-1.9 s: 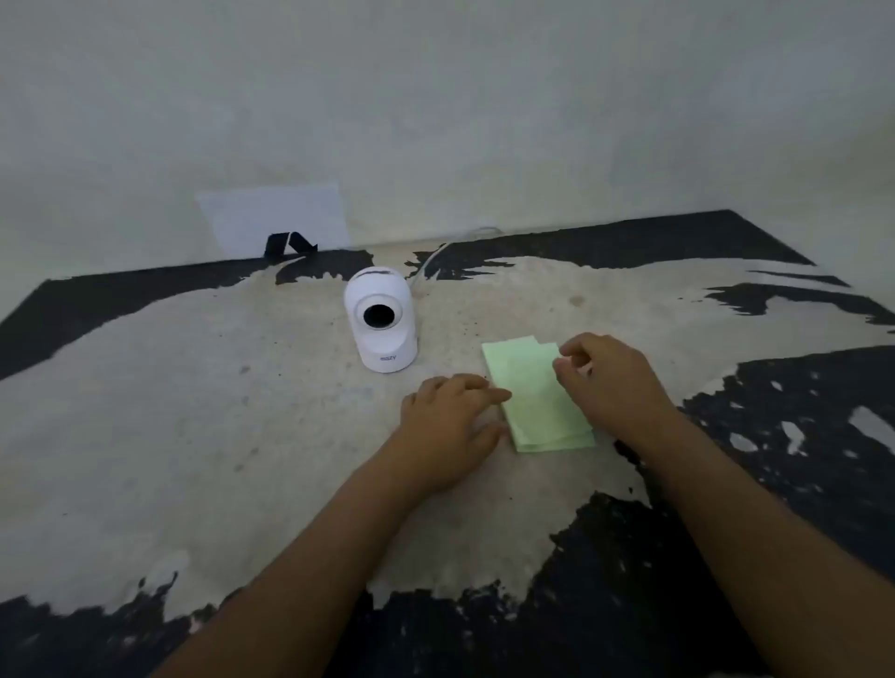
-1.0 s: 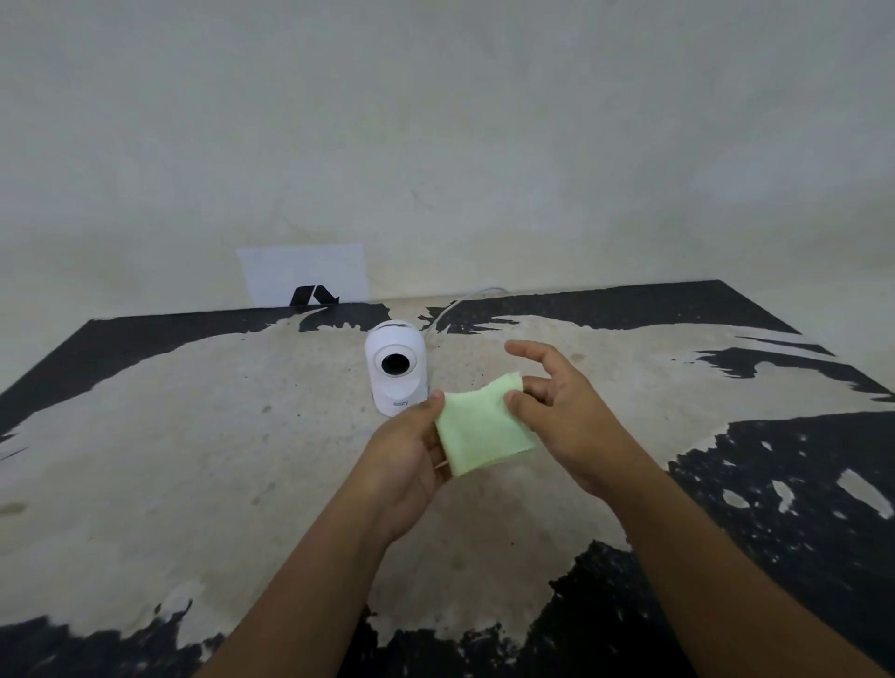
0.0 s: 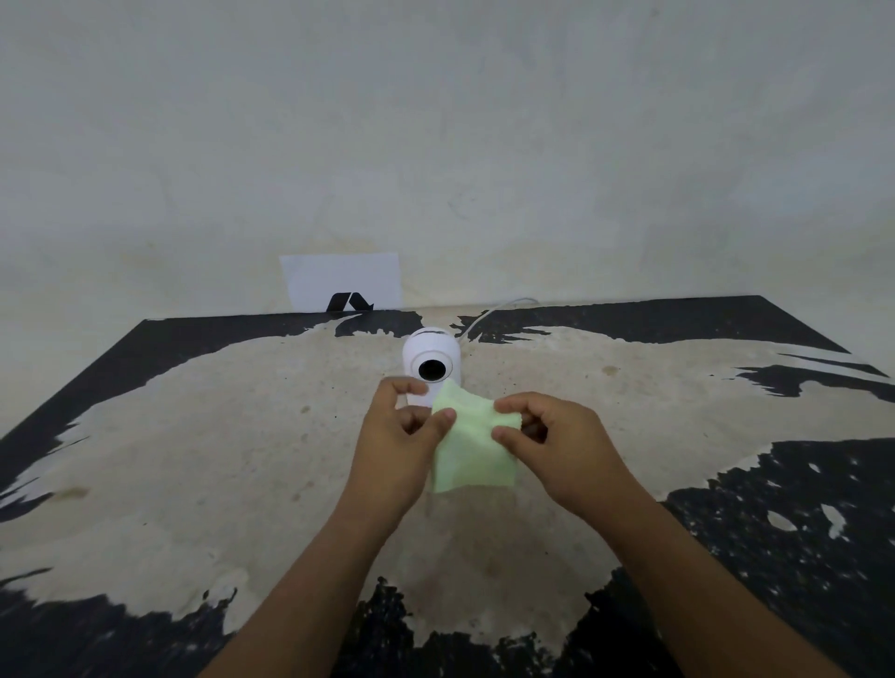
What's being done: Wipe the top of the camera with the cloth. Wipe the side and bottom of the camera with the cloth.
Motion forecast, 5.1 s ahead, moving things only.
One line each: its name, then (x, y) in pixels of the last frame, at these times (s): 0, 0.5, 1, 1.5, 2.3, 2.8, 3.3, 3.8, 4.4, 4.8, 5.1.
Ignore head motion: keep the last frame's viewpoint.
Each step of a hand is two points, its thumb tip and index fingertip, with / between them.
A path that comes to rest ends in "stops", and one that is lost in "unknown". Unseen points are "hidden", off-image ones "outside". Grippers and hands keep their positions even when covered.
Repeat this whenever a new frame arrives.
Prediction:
light green cloth: (474, 440) (486, 429) (478, 328) (444, 331) (427, 334) (416, 335) (399, 354) (422, 325) (441, 416) (454, 422) (505, 375)
left hand: (445, 410)/(437, 393) (462, 405)/(466, 406) (440, 411)/(402, 359) (437, 403)/(406, 361) (427, 396)/(414, 371) (407, 350)/(413, 302) (409, 361)/(426, 360) (402, 326)/(428, 344) (426, 403)/(435, 423) (439, 395)/(457, 396) (375, 336)/(384, 344)
right hand: (496, 428)/(489, 411) (480, 404)/(477, 399) (487, 326)/(477, 312) (425, 344)/(442, 317) (377, 361)/(404, 330) (434, 290)/(445, 273) (453, 331)/(439, 329) (445, 331)/(443, 331) (446, 332)/(442, 329) (455, 403)/(458, 380) (505, 371)/(505, 377)

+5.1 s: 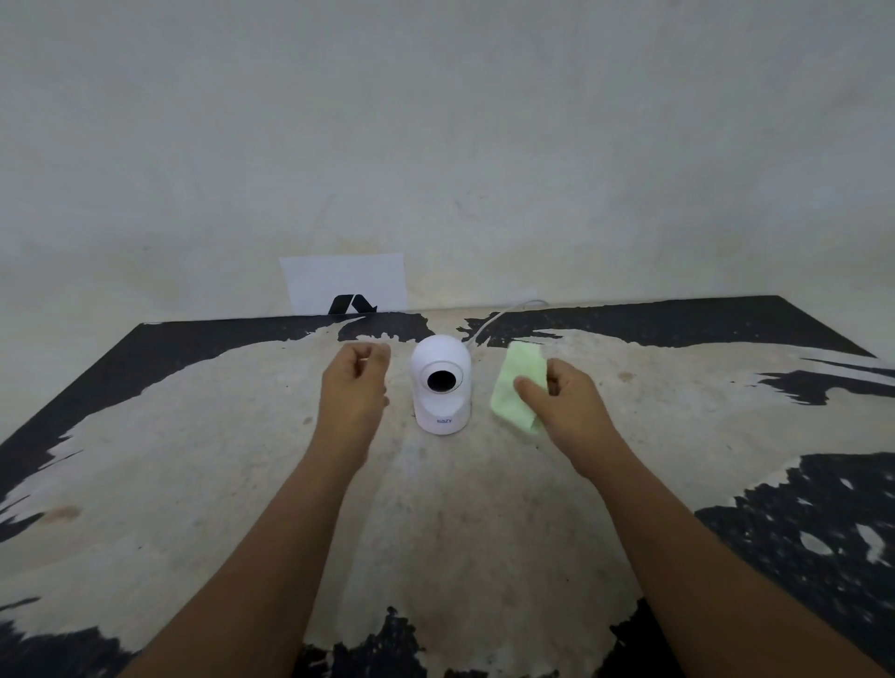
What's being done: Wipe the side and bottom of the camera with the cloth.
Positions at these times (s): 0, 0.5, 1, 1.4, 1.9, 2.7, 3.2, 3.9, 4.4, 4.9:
light green cloth: (519, 386) (472, 385) (472, 356) (457, 425) (455, 390) (449, 408) (431, 385) (442, 413) (435, 400) (462, 413)
left hand: (381, 345)/(391, 354) (418, 343)/(430, 358) (419, 346)/(430, 360) (418, 346)/(426, 358) (420, 345)/(428, 359) (421, 348)/(431, 364) (422, 346)/(429, 365) (454, 414)/(421, 352) (428, 394)/(424, 363) (464, 400)/(423, 361)
right hand: (518, 381)/(519, 387) (453, 406)/(463, 381) (472, 378)/(462, 361) (478, 420)/(475, 438) (471, 381)/(470, 364) (450, 390)/(461, 339) (445, 368)/(456, 339) (443, 400)/(459, 365) (470, 333)/(446, 328) (464, 344)/(446, 330)

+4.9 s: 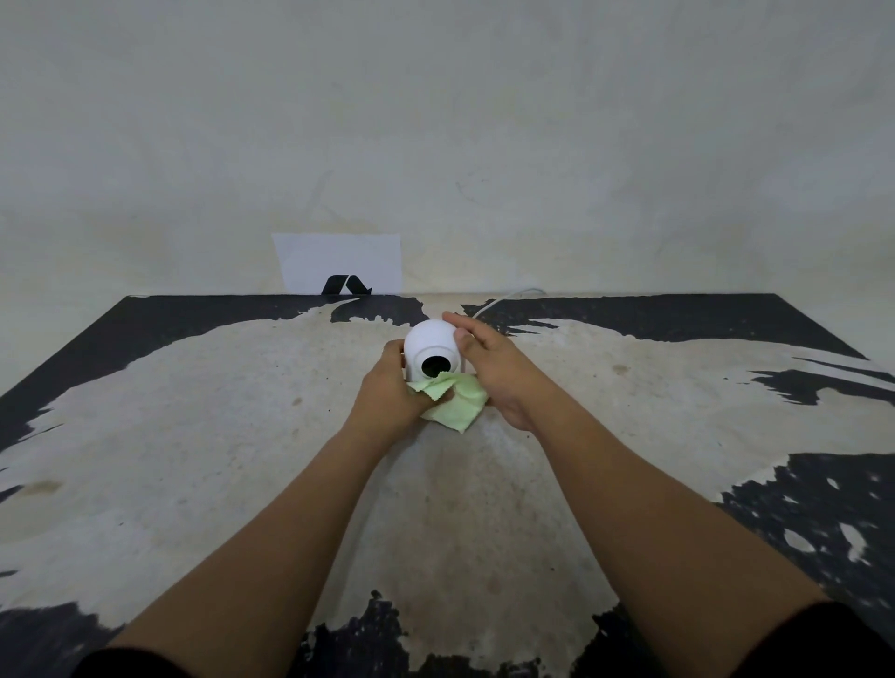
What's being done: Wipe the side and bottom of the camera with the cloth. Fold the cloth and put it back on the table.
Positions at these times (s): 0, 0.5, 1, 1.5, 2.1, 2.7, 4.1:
light green cloth: (454, 400) (451, 406) (438, 419) (430, 417) (419, 376) (453, 425) (581, 466)
left hand: (457, 387)/(417, 346) (453, 396)/(422, 342) (439, 414)/(407, 358) (425, 406)/(407, 357) (407, 366)/(391, 397) (438, 410)/(449, 402) (577, 410)/(565, 391)
right hand: (459, 330)/(441, 316) (460, 330)/(441, 314) (457, 329)/(439, 317) (458, 328)/(440, 315) (457, 329)/(438, 313) (477, 431)/(482, 401) (593, 472)/(620, 438)

